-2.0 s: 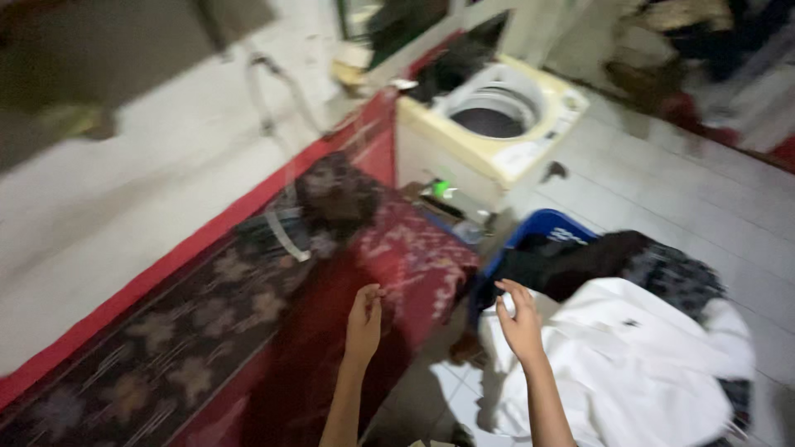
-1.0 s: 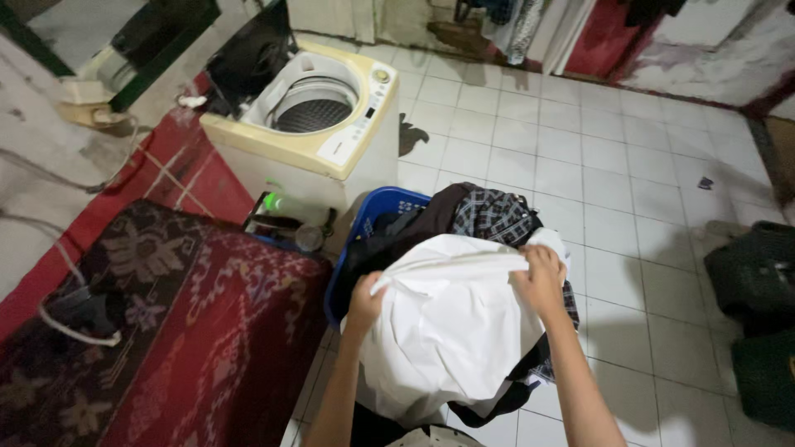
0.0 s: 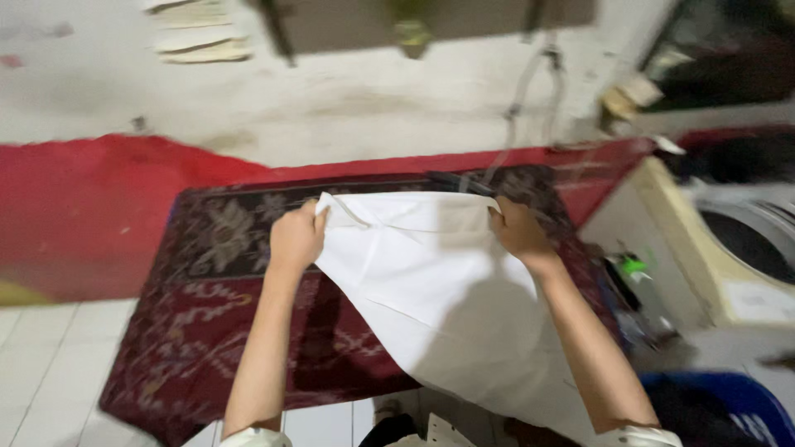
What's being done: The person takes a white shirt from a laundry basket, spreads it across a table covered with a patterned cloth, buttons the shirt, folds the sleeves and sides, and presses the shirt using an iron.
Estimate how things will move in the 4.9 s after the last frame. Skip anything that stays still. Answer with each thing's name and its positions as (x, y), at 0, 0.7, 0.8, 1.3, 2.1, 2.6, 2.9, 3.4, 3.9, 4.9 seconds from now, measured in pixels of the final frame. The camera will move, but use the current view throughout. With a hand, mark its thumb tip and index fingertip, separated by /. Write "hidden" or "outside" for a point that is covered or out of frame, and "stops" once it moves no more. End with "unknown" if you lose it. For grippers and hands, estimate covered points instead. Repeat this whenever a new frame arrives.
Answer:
white button-up shirt: (453, 298) (383, 284) (382, 283) (318, 272) (339, 280) (342, 277) (359, 270) (372, 264) (384, 258) (361, 253)
left hand: (327, 209)/(318, 211) (309, 295)/(300, 296) (321, 292)/(319, 287) (202, 230)/(183, 216) (279, 298)/(275, 288) (298, 337)/(290, 337) (311, 342)/(298, 343) (298, 294)/(299, 299) (344, 339)/(311, 333) (317, 285)/(277, 271)
right hand: (493, 210)/(498, 213) (403, 199)/(413, 204) (406, 199)/(415, 205) (419, 176)/(428, 180) (436, 247)/(439, 257) (400, 280)/(393, 271) (448, 250)/(441, 239) (440, 259)/(447, 240) (410, 246)/(400, 241) (414, 226)/(415, 209)

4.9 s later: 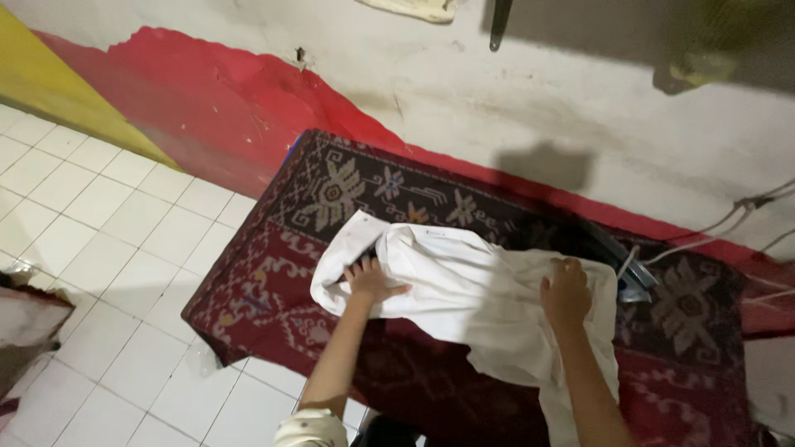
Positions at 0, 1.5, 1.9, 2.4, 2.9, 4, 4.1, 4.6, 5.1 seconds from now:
white button-up shirt: (472, 288) (452, 268) (442, 273) (444, 271) (450, 274) (453, 280) (450, 279) (445, 279) (440, 282)
left hand: (408, 292)/(373, 257) (342, 300)/(345, 281) (389, 321)/(382, 298) (485, 311)/(485, 305) (421, 346)/(419, 336) (427, 308)/(422, 304) (426, 318)/(420, 316) (399, 308)/(396, 310) (397, 219)/(384, 219)
right hand: (543, 279)/(553, 260) (493, 322)/(493, 325) (543, 324)/(570, 322) (570, 376)/(574, 359) (667, 395)/(668, 388) (592, 343)/(584, 339) (570, 336)/(565, 329) (460, 313)/(456, 316) (484, 250)/(506, 237)

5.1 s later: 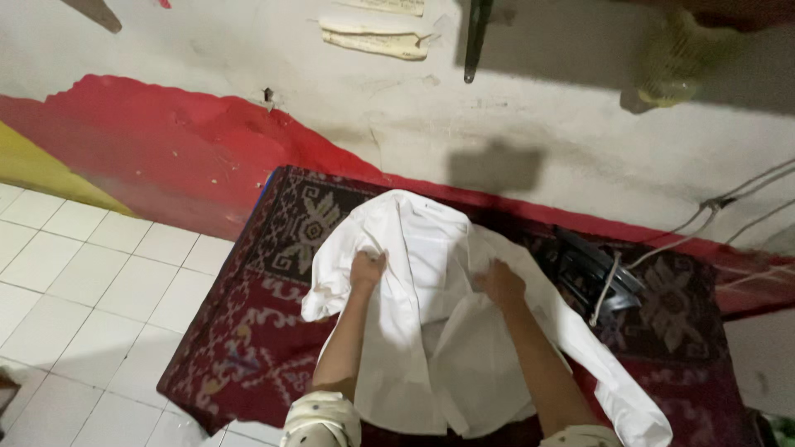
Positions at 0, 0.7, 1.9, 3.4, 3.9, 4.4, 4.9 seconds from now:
white button-up shirt: (435, 313) (445, 303) (447, 325) (443, 328) (451, 328) (456, 337) (455, 336)
left hand: (384, 253)/(370, 254) (421, 226)/(414, 212) (327, 387)/(314, 369) (432, 361)/(435, 358) (440, 347)/(443, 348) (459, 376)/(456, 365) (449, 364)/(447, 362)
right hand: (475, 276)/(494, 260) (489, 216)/(495, 211) (567, 403)/(582, 397) (444, 357)/(442, 357) (454, 348)/(452, 346) stops

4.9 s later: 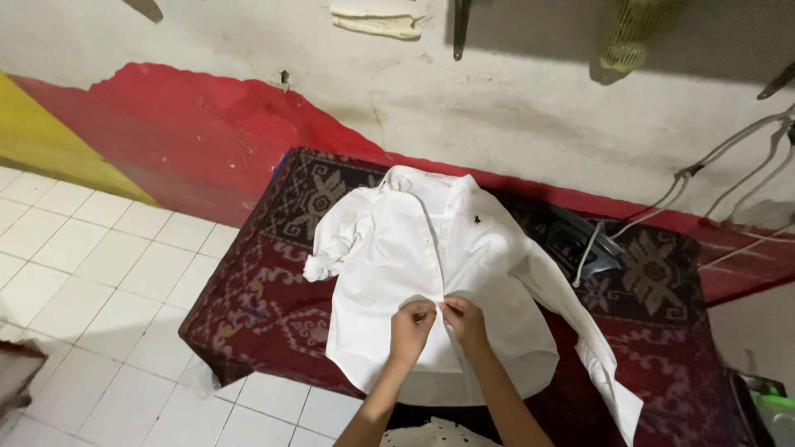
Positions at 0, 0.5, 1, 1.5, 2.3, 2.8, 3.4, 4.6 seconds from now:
left hand: (433, 308)/(432, 307) (437, 310)/(438, 308) (446, 310)/(441, 310) (442, 301)/(440, 304) (420, 281)/(420, 284) (423, 286)/(423, 284) (426, 277)/(426, 274) (432, 288)/(430, 282)
right hand: (441, 306)/(440, 304) (444, 314)/(447, 305) (451, 308)/(448, 305) (448, 297)/(447, 294) (443, 285)/(444, 279) (419, 297)/(420, 300) (438, 271)/(440, 269) (437, 282)/(441, 280)

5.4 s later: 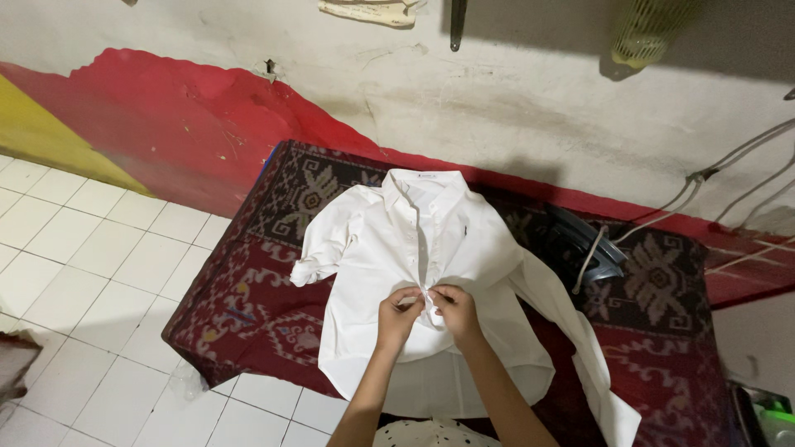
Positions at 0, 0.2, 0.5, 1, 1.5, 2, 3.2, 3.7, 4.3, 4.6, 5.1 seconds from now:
left hand: (421, 298)/(423, 291) (424, 299)/(423, 292) (427, 298)/(424, 293) (434, 296)/(431, 294) (423, 292)/(423, 291) (422, 297)/(421, 296) (417, 262)/(411, 268) (415, 261)/(415, 271) (400, 262)/(403, 260) (406, 269)/(406, 266) (411, 269)/(412, 269)
right hand: (432, 294)/(430, 291) (433, 292)/(430, 290) (431, 293)/(429, 290) (437, 290)/(438, 289) (428, 298)/(432, 281) (434, 298)/(434, 291) (424, 263)/(425, 266) (422, 271)/(420, 270) (416, 263)/(421, 262) (417, 265)/(419, 264) (420, 269)/(421, 267)

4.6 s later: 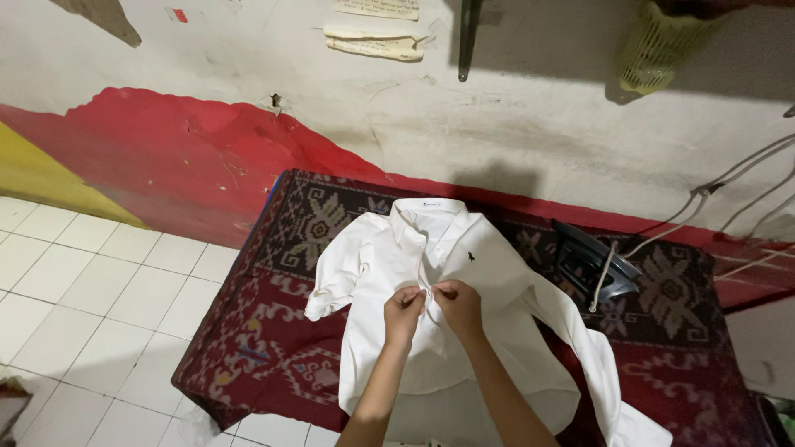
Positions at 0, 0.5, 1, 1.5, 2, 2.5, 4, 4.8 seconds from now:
left hand: (423, 293)/(423, 290) (428, 293)/(429, 293) (430, 299)/(425, 293) (440, 300)/(437, 297) (431, 301)/(432, 300) (428, 292)/(419, 285) (400, 298)/(396, 302) (428, 289)/(424, 290)
right hand: (435, 290)/(437, 288) (439, 294)/(439, 291) (438, 295)/(436, 294) (440, 290)/(443, 291) (440, 301)/(441, 291) (430, 323)/(431, 312) (443, 307)/(449, 306) (436, 281)/(440, 279)

